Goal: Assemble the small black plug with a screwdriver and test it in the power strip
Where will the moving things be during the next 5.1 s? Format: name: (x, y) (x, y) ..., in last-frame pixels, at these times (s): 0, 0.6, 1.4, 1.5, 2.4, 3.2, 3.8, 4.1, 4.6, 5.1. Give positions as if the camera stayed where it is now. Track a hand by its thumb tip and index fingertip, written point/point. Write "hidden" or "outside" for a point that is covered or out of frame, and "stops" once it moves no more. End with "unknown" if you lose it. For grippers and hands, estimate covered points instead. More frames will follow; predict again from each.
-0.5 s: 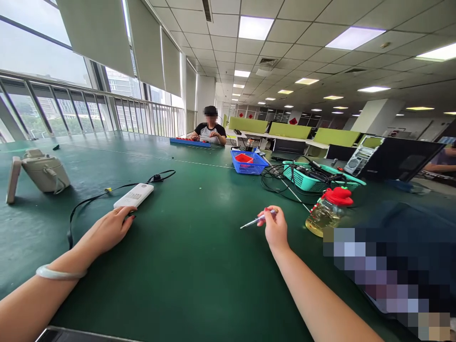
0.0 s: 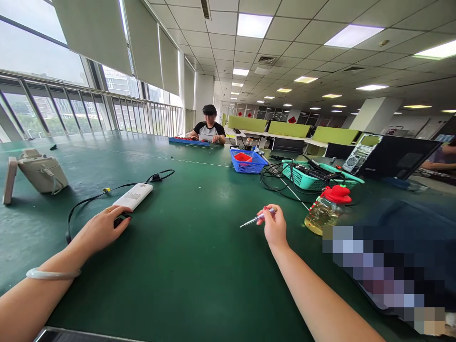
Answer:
slim screwdriver: (256, 219) (255, 219) (254, 219) (256, 218) (254, 218) (255, 219) (246, 219) (252, 225) (246, 227) (235, 238)
small black plug: (122, 219) (123, 219) (121, 218) (123, 219) (124, 220) (117, 221) (205, 219) (228, 217) stops
left hand: (129, 217)/(131, 210) (128, 218)/(131, 213) (127, 218)/(132, 215) (127, 217)/(132, 216) (129, 219)/(134, 218) (124, 217)/(125, 212) (204, 219)/(210, 214) (229, 219)/(234, 210) (226, 224)/(229, 214) (224, 223)/(229, 212)

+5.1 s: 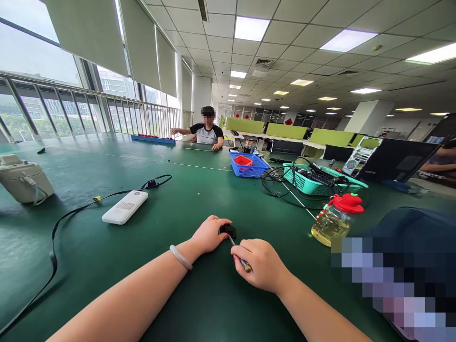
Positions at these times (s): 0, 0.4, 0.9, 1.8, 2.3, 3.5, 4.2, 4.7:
slim screwdriver: (240, 256) (237, 259) (233, 264) (241, 256) (241, 257) (236, 260) stops
right hand: (237, 255)/(234, 258) (237, 259)/(235, 262) (232, 267)/(232, 266) (235, 252)/(237, 258) (235, 252)/(237, 258) (231, 260)/(233, 260) (232, 256)/(232, 259) (233, 256)/(233, 260)

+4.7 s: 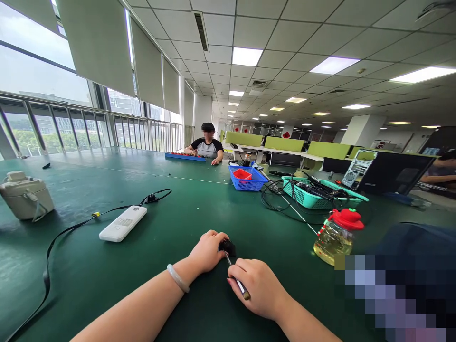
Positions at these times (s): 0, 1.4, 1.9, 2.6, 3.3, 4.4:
slim screwdriver: (237, 279) (243, 265) (249, 256) (256, 254) (257, 255) (247, 270)
left hand: (225, 253)/(229, 241) (225, 254)/(231, 240) (228, 258)/(232, 244) (231, 263)/(234, 249) (231, 267)/(235, 252) (232, 269)/(235, 250)
right hand: (233, 276)/(233, 281) (238, 263)/(237, 268) (244, 252)/(243, 258) (251, 246)/(249, 258) (250, 246)/(251, 259) (241, 264)/(243, 278)

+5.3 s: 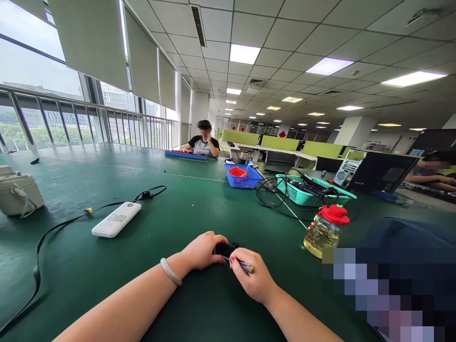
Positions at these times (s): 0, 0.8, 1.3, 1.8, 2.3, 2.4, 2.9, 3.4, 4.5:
slim screwdriver: (239, 263) (242, 254) (263, 240) (262, 245) (256, 247) stops
left hand: (225, 262)/(228, 245) (225, 257)/(229, 242) (215, 236)/(224, 230) (216, 242)/(219, 243) (229, 258)/(234, 238) (231, 266)/(238, 244) (225, 260)/(234, 251) (228, 260)/(232, 251) (226, 260)/(229, 257)
right hand: (233, 258)/(234, 271) (235, 248)/(236, 260) (264, 230)/(259, 243) (263, 230)/(261, 247) (255, 233)/(255, 250) (253, 235)/(253, 251) (254, 235)/(253, 252) (255, 235)/(254, 253) (260, 228)/(256, 244)

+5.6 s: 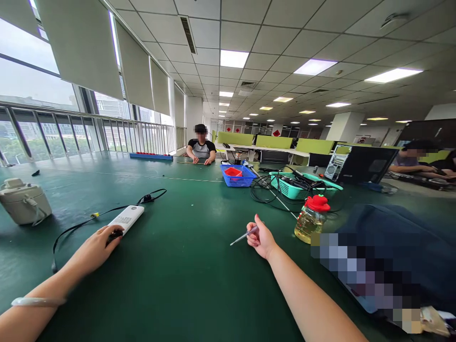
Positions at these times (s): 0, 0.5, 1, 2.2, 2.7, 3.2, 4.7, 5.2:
small black plug: (115, 236) (110, 246) (109, 247) (110, 241) (109, 246) (117, 249) (116, 245) (117, 245)
left hand: (122, 236)/(124, 230) (114, 234)/(111, 227) (115, 239)/(112, 234) (117, 238)/(111, 235) (118, 239)/(123, 239) (105, 251)/(105, 238) (116, 247)/(124, 230) (116, 248)/(125, 231)
right hand: (255, 212)/(250, 230) (262, 214)/(256, 230) (264, 214)/(257, 229) (261, 214)/(255, 229) stops

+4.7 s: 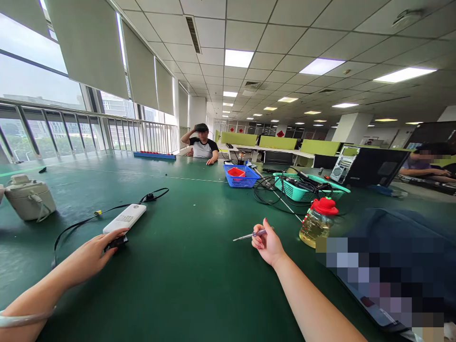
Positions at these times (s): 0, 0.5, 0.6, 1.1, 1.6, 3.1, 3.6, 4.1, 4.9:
slim screwdriver: (251, 236) (250, 235) (251, 234) (251, 235) (250, 234) hidden hidden (259, 214) (244, 241)
small black plug: (117, 243) (117, 244) (119, 242) (117, 243) (115, 244) (122, 243) (123, 244) (214, 241) (220, 240)
left hand: (116, 245)/(125, 229) (117, 247)/(126, 229) (118, 246)/(127, 229) (118, 246)/(126, 230) (119, 247)/(127, 236) (123, 248)/(132, 241) (127, 247)/(136, 240) (209, 244)/(222, 228) (221, 247)/(227, 225)

